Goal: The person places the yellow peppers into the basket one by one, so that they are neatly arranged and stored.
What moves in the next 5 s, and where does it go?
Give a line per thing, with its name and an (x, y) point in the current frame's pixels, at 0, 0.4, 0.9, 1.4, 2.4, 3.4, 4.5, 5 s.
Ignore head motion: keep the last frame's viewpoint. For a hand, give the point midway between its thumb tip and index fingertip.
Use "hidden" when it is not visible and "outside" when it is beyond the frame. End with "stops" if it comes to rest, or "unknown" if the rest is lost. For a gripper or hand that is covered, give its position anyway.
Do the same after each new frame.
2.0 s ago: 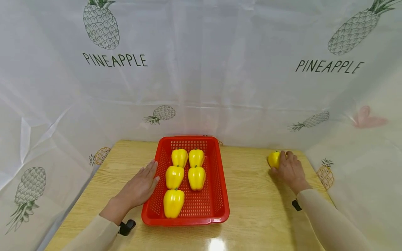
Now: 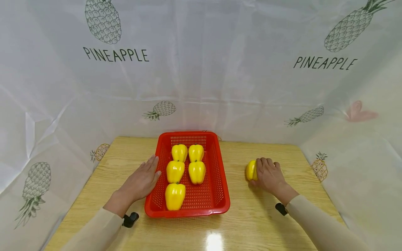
yellow bell pepper: (252, 171) (253, 169) (249, 164) (246, 161) (204, 177) (197, 191) (195, 196) (196, 196)
right hand: (258, 174) (258, 173) (253, 167) (250, 163) (205, 180) (198, 196) (198, 199) (203, 198)

